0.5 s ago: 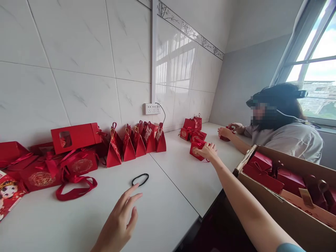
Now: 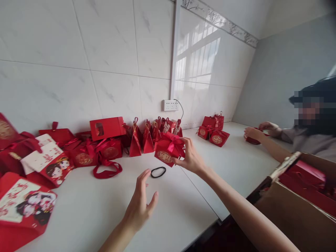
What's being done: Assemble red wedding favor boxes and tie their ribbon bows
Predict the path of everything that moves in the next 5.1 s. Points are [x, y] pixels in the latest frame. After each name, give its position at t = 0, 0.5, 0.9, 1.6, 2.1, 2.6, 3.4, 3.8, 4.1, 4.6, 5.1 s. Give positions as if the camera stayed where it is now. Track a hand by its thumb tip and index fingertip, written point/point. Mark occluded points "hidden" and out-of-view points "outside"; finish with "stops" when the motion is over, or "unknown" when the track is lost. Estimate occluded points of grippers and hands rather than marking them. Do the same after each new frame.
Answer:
red favor box with satin bow and cord handle: [169, 150] [139, 186] [145, 184] [143, 180] [143, 178] [143, 178] [142, 177] stops
left hand: [154, 190]/[150, 171] [130, 173]/[134, 168] [144, 183]/[135, 169] [144, 189]/[134, 170] [143, 186]/[132, 168] [142, 186]/[133, 167] [142, 185]/[132, 167] [142, 185]/[130, 176] [134, 176]/[129, 176] [128, 175]/[126, 180] [129, 175]/[125, 178]
right hand: [171, 158]/[177, 139] [156, 160]/[153, 164] [150, 165]/[154, 169] [150, 172]/[149, 166] [154, 168]/[159, 170] [152, 169]/[160, 172] [152, 168]/[155, 165] [152, 166]/[161, 169] [155, 165]/[160, 170] [152, 165]/[160, 170] [154, 165]/[156, 161]

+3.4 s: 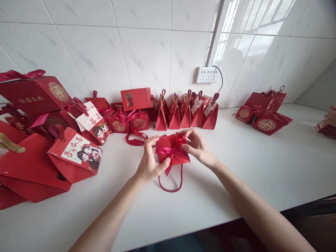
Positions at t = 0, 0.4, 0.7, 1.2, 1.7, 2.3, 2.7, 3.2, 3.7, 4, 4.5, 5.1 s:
left hand: [169, 157]/[160, 139] [169, 157]/[157, 147] [161, 147]/[156, 147] [155, 145]/[153, 149] [157, 145]/[153, 148] [165, 147]/[154, 137] [168, 150]/[155, 139] [168, 150]/[155, 139] [169, 152]/[157, 140] [174, 155]/[159, 140] [160, 146]/[155, 150] [159, 144]/[155, 151]
right hand: [182, 144]/[185, 140] [182, 141]/[191, 146] [185, 141]/[190, 147] [182, 140]/[189, 147] [184, 140]/[185, 137] [166, 170]/[159, 173] [164, 177]/[162, 184] [180, 161]/[192, 170] [183, 164]/[191, 169] [177, 148]/[179, 144] [178, 145]/[185, 150] [180, 146]/[190, 151]

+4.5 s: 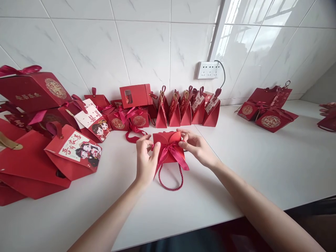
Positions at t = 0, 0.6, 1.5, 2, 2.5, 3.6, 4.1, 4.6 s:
left hand: [159, 143]/[154, 147] [158, 141]/[154, 148] [155, 140]/[153, 147] [164, 148]/[151, 134] [163, 153]/[153, 131] unknown
right hand: [178, 142]/[185, 147] [180, 143]/[190, 149] [179, 148]/[179, 137] [173, 163]/[174, 126] [174, 164]/[173, 127] [160, 173]/[163, 180] [162, 172]/[167, 180] [159, 191]/[165, 200]

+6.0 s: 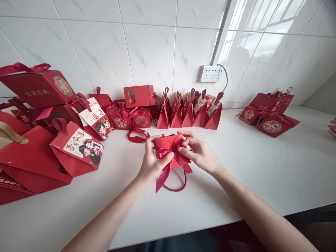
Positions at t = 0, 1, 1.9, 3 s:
left hand: [173, 153]/[160, 139] [160, 145]/[158, 151] [157, 142]/[154, 145] [162, 147]/[162, 147]

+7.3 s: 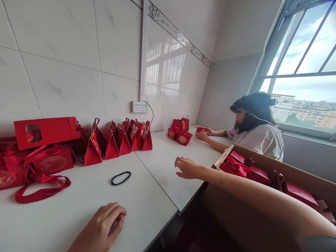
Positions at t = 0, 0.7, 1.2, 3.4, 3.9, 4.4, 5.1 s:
red favor box with gold emblem and bow: [184, 138] [181, 139] [180, 140] hidden [173, 146] stops
red favor bag with bride and groom card: hidden hidden outside hidden hidden [124, 199] [124, 202]
left hand: [123, 219]/[123, 224] [120, 202]/[120, 210] [120, 202]/[119, 211] unknown

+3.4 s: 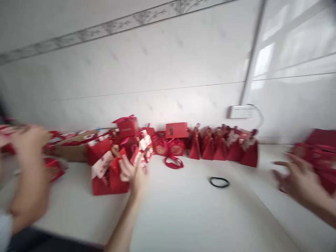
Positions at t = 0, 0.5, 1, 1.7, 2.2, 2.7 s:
red favor bag with bride and groom card: hidden hidden [229, 198] [235, 201] [329, 229] [252, 237]
right hand: [261, 163]/[258, 168] [233, 195]/[231, 173] [238, 203]/[238, 183] [248, 204]/[238, 191] [269, 207]/[248, 200] [289, 243]/[258, 234]

